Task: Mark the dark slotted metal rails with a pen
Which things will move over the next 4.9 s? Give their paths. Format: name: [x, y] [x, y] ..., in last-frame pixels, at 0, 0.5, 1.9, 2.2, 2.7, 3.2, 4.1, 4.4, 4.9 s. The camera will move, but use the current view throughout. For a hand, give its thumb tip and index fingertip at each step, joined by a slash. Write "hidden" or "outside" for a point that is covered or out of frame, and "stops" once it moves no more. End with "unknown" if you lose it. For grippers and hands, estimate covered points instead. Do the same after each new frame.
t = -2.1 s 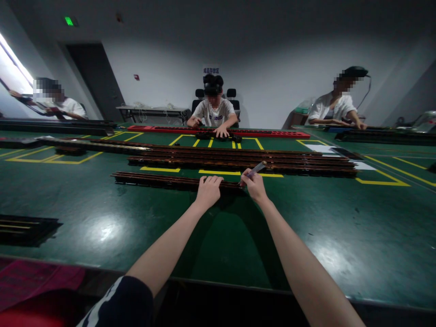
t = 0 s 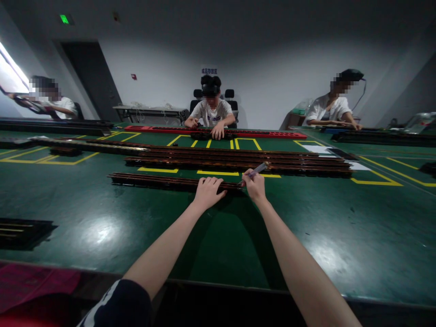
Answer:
bundle of dark slotted metal rails: [177, 183] [178, 183] [177, 183] [178, 183] [177, 182] [177, 183] [188, 184] [192, 185] [202, 185]
gray marker pen: [255, 172] [257, 171] [268, 170] [256, 177] [242, 184] [239, 186] [239, 188] stops
left hand: [226, 189]/[224, 182] [226, 189]/[224, 182] [225, 188]/[224, 181] [225, 188]/[223, 180] [224, 187]/[220, 179] [219, 186]/[219, 179] stops
right hand: [242, 173]/[243, 180] [243, 173]/[245, 181] [256, 172]/[254, 179] [246, 175]/[245, 178] [232, 183]/[234, 183] [232, 188]/[235, 185] stops

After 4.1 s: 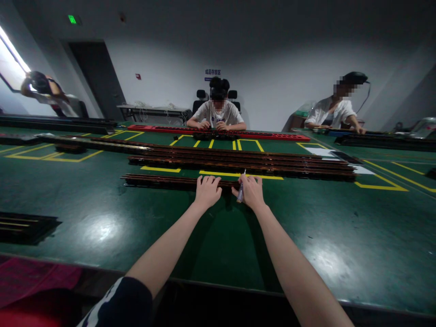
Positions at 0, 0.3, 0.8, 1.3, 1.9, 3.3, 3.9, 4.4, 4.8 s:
bundle of dark slotted metal rails: [191, 183] [195, 185] [204, 185] [210, 185] [219, 186] [238, 187] [246, 188] [250, 188] [256, 189]

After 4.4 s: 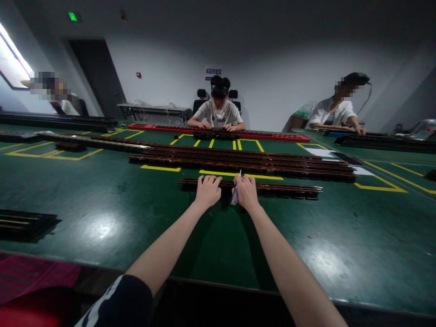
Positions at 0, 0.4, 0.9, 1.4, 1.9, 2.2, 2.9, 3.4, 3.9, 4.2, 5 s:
bundle of dark slotted metal rails: [250, 188] [256, 189] [256, 189] [270, 190] [271, 191] [271, 191] [275, 194] stops
gray marker pen: [236, 191] [238, 191] [236, 190] [236, 190] [237, 192] [237, 191] [240, 188] [245, 189] [246, 189] [254, 176] [239, 167]
left hand: [218, 186]/[222, 179] [218, 186]/[221, 179] [218, 186]/[221, 179] [218, 186]/[221, 179] [218, 186]/[221, 179] [218, 186]/[222, 180] [218, 184]/[222, 184] [210, 179]/[212, 185] [209, 179]/[211, 189] stops
right hand: [236, 188]/[233, 185] [238, 188]/[235, 185] [230, 187]/[234, 185] [240, 186]/[235, 185] [233, 188]/[235, 186] [229, 187]/[234, 186] [232, 190]/[237, 187] [237, 191]/[242, 188] [240, 189]/[242, 187] [244, 170]/[240, 172] [225, 165]/[227, 172]

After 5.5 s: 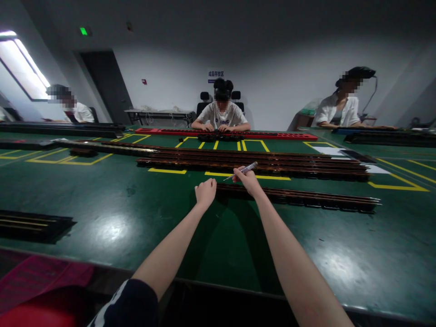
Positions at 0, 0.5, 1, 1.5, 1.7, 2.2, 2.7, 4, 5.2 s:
gray marker pen: [244, 170] [240, 171] [242, 170] [243, 170] [242, 170] [241, 172] [249, 173] [255, 172] [257, 173]
left hand: [214, 181]/[216, 191] [214, 180]/[217, 190] [215, 181]/[217, 191] [215, 181]/[217, 191] [215, 181]/[218, 191] [213, 181]/[216, 192] [214, 181]/[217, 186] [225, 190]/[231, 187] [231, 193]/[232, 185]
right hand: [232, 169]/[234, 174] [229, 169]/[231, 176] [232, 168]/[233, 176] [233, 168]/[235, 176] [232, 168]/[234, 176] [231, 169]/[233, 177] [239, 170]/[241, 177] [243, 171]/[247, 176] [246, 170]/[249, 177]

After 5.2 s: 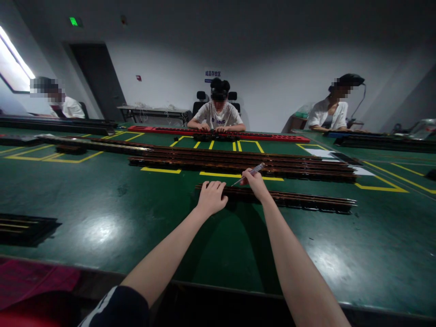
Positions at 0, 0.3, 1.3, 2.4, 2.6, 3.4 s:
bundle of dark slotted metal rails: [274, 198] [274, 198] [272, 198] [264, 196] [264, 196] [258, 196]

